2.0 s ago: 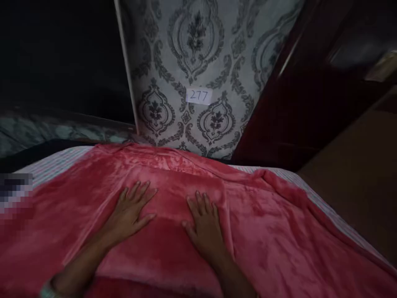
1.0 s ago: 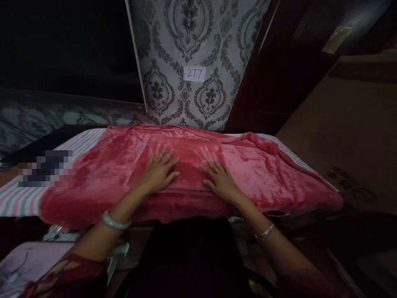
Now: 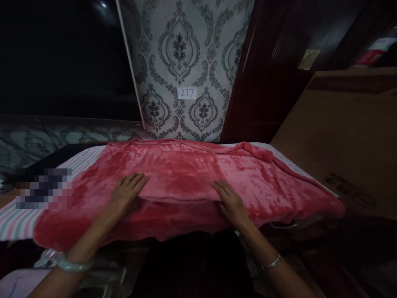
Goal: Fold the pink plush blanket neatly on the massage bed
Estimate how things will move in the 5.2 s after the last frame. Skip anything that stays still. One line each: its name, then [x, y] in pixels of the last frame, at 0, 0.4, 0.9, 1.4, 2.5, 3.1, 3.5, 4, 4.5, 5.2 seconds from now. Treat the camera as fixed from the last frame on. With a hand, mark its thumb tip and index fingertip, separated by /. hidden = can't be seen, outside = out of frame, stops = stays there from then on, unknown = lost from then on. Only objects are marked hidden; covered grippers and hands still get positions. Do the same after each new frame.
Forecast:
left hand: [134, 194]/[147, 180] [140, 211]/[151, 187] [176, 217]/[183, 196] [179, 216]/[183, 198] [160, 158]/[157, 152] [160, 161]/[155, 155] [180, 164]/[178, 154] [180, 169]/[179, 159] [182, 169]/[179, 159] [166, 166]/[163, 157]
right hand: [223, 201]/[210, 184] [215, 214]/[208, 196] [190, 215]/[185, 197] [187, 214]/[184, 198] [198, 159]/[201, 154] [198, 165]/[201, 160] [198, 165]/[201, 159] [188, 163]/[189, 156] [186, 167]/[187, 160] [194, 165]/[197, 158]

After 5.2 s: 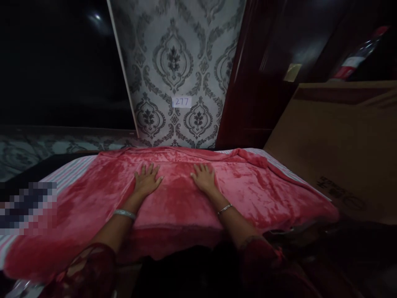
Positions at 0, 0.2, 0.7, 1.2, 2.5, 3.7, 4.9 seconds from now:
small folded pink plush blanket: [174, 192] [174, 192] [174, 192] [174, 192] [173, 192] [178, 196] [181, 201]
left hand: [163, 176]/[159, 166] [163, 177]/[159, 167] [158, 181]/[156, 172] [143, 225]/[151, 205] [119, 219]/[121, 206] unknown
right hand: [192, 174]/[194, 166] [197, 177]/[199, 167] [200, 183]/[201, 172] [222, 231]/[218, 212] [226, 225]/[216, 208] [218, 184]/[216, 180] [233, 215]/[234, 214]

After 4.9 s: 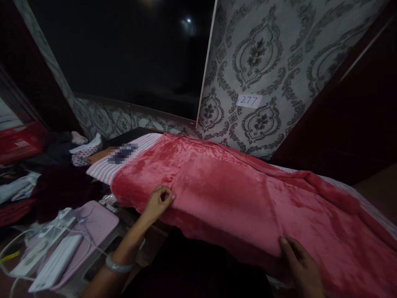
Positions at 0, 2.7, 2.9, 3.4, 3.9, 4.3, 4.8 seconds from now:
small folded pink plush blanket: [225, 195] [218, 188] [219, 188] [219, 189] [219, 187] [216, 186] [219, 186]
left hand: [174, 195]/[171, 198] [188, 169]/[183, 166] [175, 189]/[169, 187] [174, 198]/[168, 195] [172, 196]/[166, 194] [175, 187]/[169, 189] [175, 183]/[173, 185]
right hand: [280, 238]/[279, 238] [276, 202]/[269, 210] [279, 233]/[276, 237] [275, 243]/[270, 240] [279, 243]/[274, 246] [282, 237]/[279, 246] [282, 233]/[282, 231]

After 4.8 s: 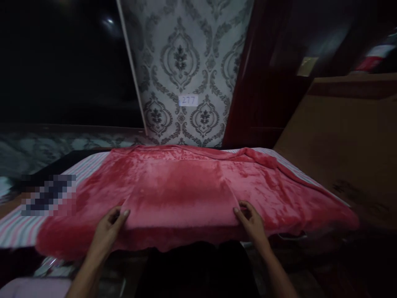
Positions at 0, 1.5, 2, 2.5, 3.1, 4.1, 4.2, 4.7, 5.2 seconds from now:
small folded pink plush blanket: [181, 190] [186, 196] [188, 193] [186, 192] [183, 193] [182, 192] [181, 186] [184, 172] [188, 186]
left hand: [130, 208]/[131, 210] [132, 201]/[135, 210] [148, 187]/[144, 187] [153, 171]/[149, 170] [144, 171]/[144, 173] unknown

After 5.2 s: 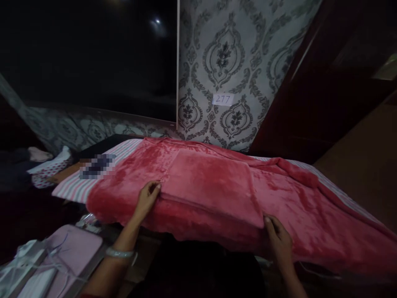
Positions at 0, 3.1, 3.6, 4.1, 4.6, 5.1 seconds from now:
right hand: [265, 218]/[261, 217] [246, 166]/[242, 169] [246, 166]/[243, 168] [259, 204]/[256, 198] [264, 204]/[259, 193] [256, 216]/[260, 214]

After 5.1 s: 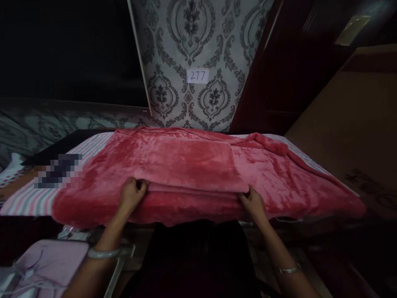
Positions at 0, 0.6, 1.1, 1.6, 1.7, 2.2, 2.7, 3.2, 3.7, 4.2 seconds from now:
small folded pink plush blanket: [194, 166] [193, 168] [192, 163] [191, 169] [191, 168] [188, 167] [192, 155] [191, 162] [192, 163] [194, 165]
left hand: [147, 182]/[138, 186] [147, 178]/[145, 177] [144, 173]/[139, 170] [143, 183]/[143, 178] [142, 181]/[142, 178] [135, 177]/[134, 166] unknown
right hand: [237, 190]/[240, 188] [235, 190]/[239, 194] [241, 181]/[249, 187] [237, 192]/[238, 191] [238, 190]/[236, 186] [250, 184]/[242, 182] [243, 130]/[240, 125] [236, 168]/[234, 163] [237, 179]/[238, 174] [234, 187]/[240, 191]

